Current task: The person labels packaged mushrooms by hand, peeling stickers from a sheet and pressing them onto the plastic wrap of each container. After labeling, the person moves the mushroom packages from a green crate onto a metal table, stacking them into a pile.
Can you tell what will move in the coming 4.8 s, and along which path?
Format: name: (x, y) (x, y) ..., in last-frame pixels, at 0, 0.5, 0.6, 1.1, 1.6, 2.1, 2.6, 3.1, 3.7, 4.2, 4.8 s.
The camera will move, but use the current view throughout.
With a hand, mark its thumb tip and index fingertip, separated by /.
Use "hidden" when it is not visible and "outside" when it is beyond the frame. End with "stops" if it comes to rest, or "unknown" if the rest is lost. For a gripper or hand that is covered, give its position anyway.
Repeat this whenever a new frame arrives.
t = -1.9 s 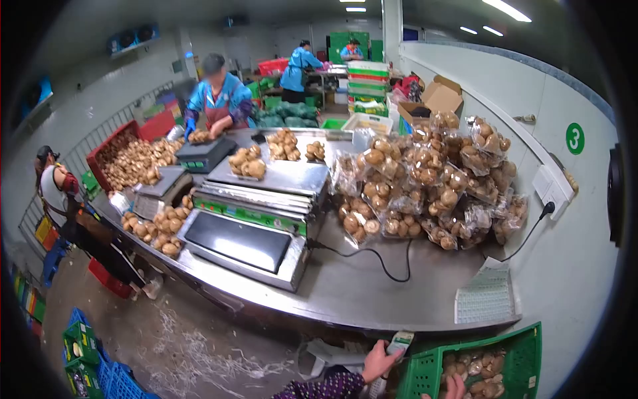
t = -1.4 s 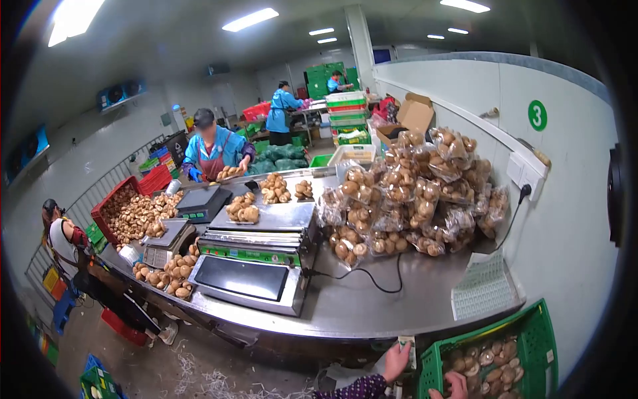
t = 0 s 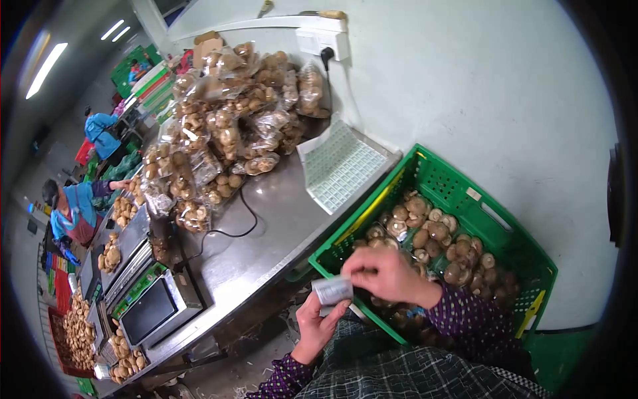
strip of green and white product labels: (333, 291) (330, 308) (330, 305) (361, 283) (364, 294) (354, 301) (359, 289) (376, 302) (383, 285) (397, 289) (397, 282)
green and white product label: hidden hidden hidden hidden hidden (402, 262) (401, 278) hidden hidden (420, 289) (420, 289)
left hand: (342, 303)/(337, 294) (327, 312)/(327, 304) (328, 309)/(329, 302) (358, 293)/(353, 286) (368, 299)/(362, 293) (354, 312)/(348, 315) (353, 306)/(346, 309) (374, 297)/(368, 296) (385, 303)/(377, 298) (389, 303)/(387, 286) (395, 295)/(382, 294)
right hand: (352, 274)/(352, 267) (369, 255)/(374, 241) (371, 253)/(375, 234) (367, 285)/(362, 274) (373, 290)/(368, 282) (400, 252)/(397, 242) (398, 277)/(395, 259) (394, 285)/(390, 278) (433, 307)/(427, 290) (409, 284)/(412, 275) (468, 228)/(470, 231)

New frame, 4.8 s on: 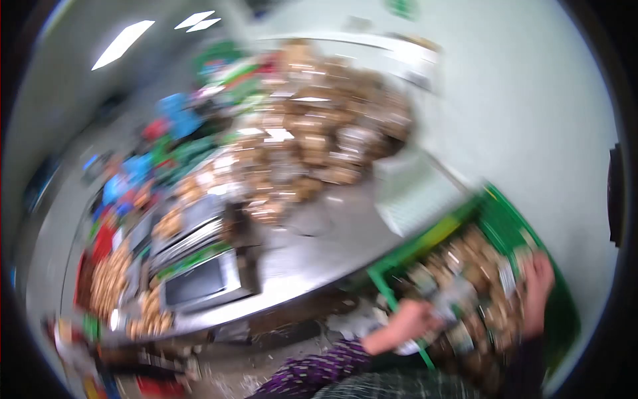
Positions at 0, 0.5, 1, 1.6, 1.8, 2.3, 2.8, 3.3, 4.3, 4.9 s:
strip of green and white product labels: (444, 309) (444, 315) (453, 324) (463, 330) (454, 330) (466, 327) (459, 338) (467, 337) (461, 343) (468, 330)
green and white product label: (514, 269) (473, 374) (473, 369) stops
green and white product label: hidden hidden hidden (514, 308) (507, 373) (486, 392) stops
green and white product label: hidden hidden hidden hidden hidden hidden hidden (535, 351) (543, 341) (543, 341)
left hand: (438, 320)/(427, 317) (444, 320)/(433, 320) (444, 334)/(447, 329) (453, 340)/(452, 334) (449, 341)/(447, 337) (453, 340)/(460, 331) (461, 337)/(464, 328) (457, 345)/(453, 342) (468, 341)/(463, 334) (465, 337)/(469, 329)
right hand: (516, 272)/(517, 275) (479, 364)/(474, 356) (476, 346)/(484, 326) (515, 315)/(514, 311) (507, 366)/(510, 358) (491, 381)/(494, 371) (471, 334)/(473, 324) (534, 345)/(537, 337) (490, 330)/(492, 322) (523, 322)/(532, 312)

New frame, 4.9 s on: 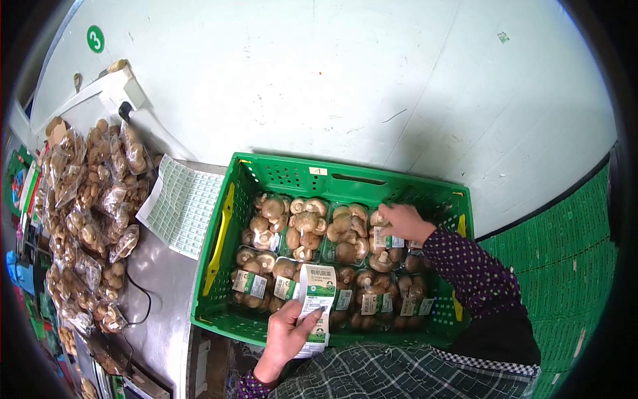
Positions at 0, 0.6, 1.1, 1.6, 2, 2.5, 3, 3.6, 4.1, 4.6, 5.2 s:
strip of green and white product labels: (316, 306) (308, 326) (312, 308) (309, 309) (299, 308) (275, 304) (282, 297) (281, 312) (270, 307) (269, 318) (266, 303)
green and white product label: hidden hidden hidden hidden hidden hidden (283, 208) (304, 226) hidden hidden (302, 227)
left hand: (319, 315)/(317, 304) (313, 309)/(304, 306) (309, 310)/(306, 307) (305, 307)/(300, 302) (297, 312)/(292, 311) (273, 311)/(263, 304) (287, 308)/(277, 310) (284, 307)/(274, 311) (270, 301)/(269, 299) (273, 307)/(265, 306) (272, 308)/(262, 316)
right hand: (384, 235)/(386, 219) (325, 306)/(319, 297) (344, 234)/(336, 222) (318, 278)/(309, 269) (302, 272)/(298, 268) (285, 289)/(279, 283) (290, 196)/(296, 195) (302, 229)/(289, 219) (286, 255)/(278, 239) (268, 258)/(267, 256) (272, 217)/(251, 205)

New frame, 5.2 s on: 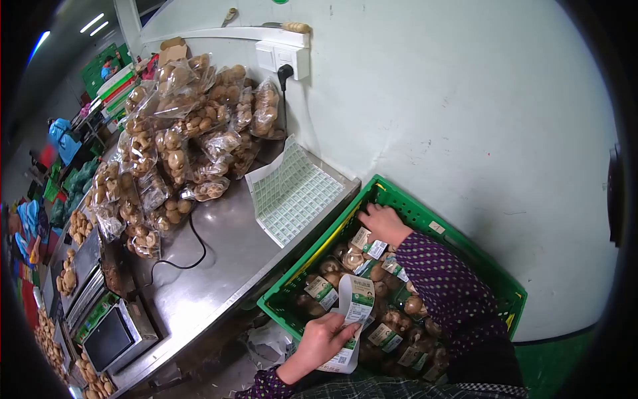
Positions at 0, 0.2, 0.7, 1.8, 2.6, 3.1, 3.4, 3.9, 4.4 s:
strip of green and white product labels: (351, 321) (346, 319) (339, 332) (239, 325) (233, 316) stops
large sheet of small green stickers: (292, 192) (292, 192) (292, 192) (292, 192) (247, 219) (198, 245) (197, 235) (215, 229) (231, 247)
left hand: (356, 328)/(341, 331) (352, 325)/(346, 320) (338, 328)/(332, 321) (225, 314)/(214, 313) (223, 193)/(234, 187) (161, 187)/(175, 182) (161, 183)/(176, 180) (136, 191)/(143, 197) (171, 199)/(176, 205)
right hand: (373, 245)/(361, 225) (381, 255)/(370, 232) (345, 318)/(338, 305) (295, 388)/(282, 376) (320, 240)/(342, 222) (290, 199)/(307, 197) (290, 185)/(306, 183) (280, 224)/(284, 218) (287, 257)/(272, 242)

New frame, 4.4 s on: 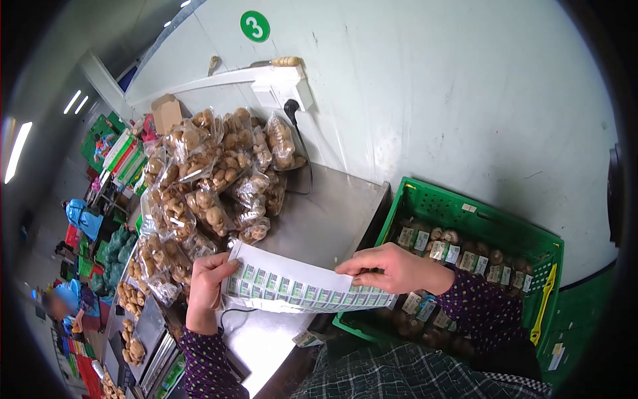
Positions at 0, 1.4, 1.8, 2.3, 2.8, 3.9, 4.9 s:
large sheet of small green stickers: (304, 287) (307, 311) (310, 307) (318, 294) (322, 299) (338, 281) (340, 289)
left hand: (235, 262)/(242, 265) (278, 276)/(272, 286) (284, 267)/(278, 276) (292, 250)/(284, 256) (307, 250)/(299, 256) (318, 223)/(309, 231) (340, 234)/(331, 236)
right hand: (355, 282)/(340, 274) (388, 274)/(389, 269) (381, 307)/(383, 293) (388, 305)/(387, 298) (428, 293)/(429, 290) (400, 308)/(399, 296) (453, 295)/(458, 286)

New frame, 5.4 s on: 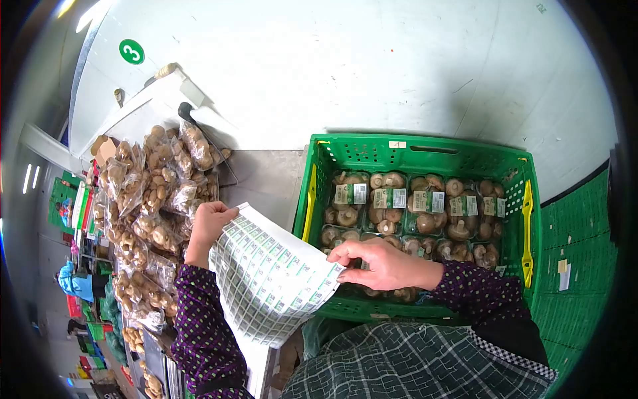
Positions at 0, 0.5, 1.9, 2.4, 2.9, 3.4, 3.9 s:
large sheet of small green stickers: (269, 277) (297, 272) (291, 307) (299, 300) (282, 317) (283, 313) (288, 299)
left hand: (236, 210)/(232, 219) (256, 213)/(250, 218) (189, 308)/(194, 315) (193, 299)/(190, 289) (174, 315)/(172, 304) (191, 288)/(188, 286) (199, 258)/(202, 267)
right hand: (340, 278)/(336, 262) (371, 275)/(369, 269) (338, 204)/(333, 199) (374, 235)/(373, 224) (381, 261)/(378, 251) (360, 259)/(354, 245) (361, 252)/(360, 248)

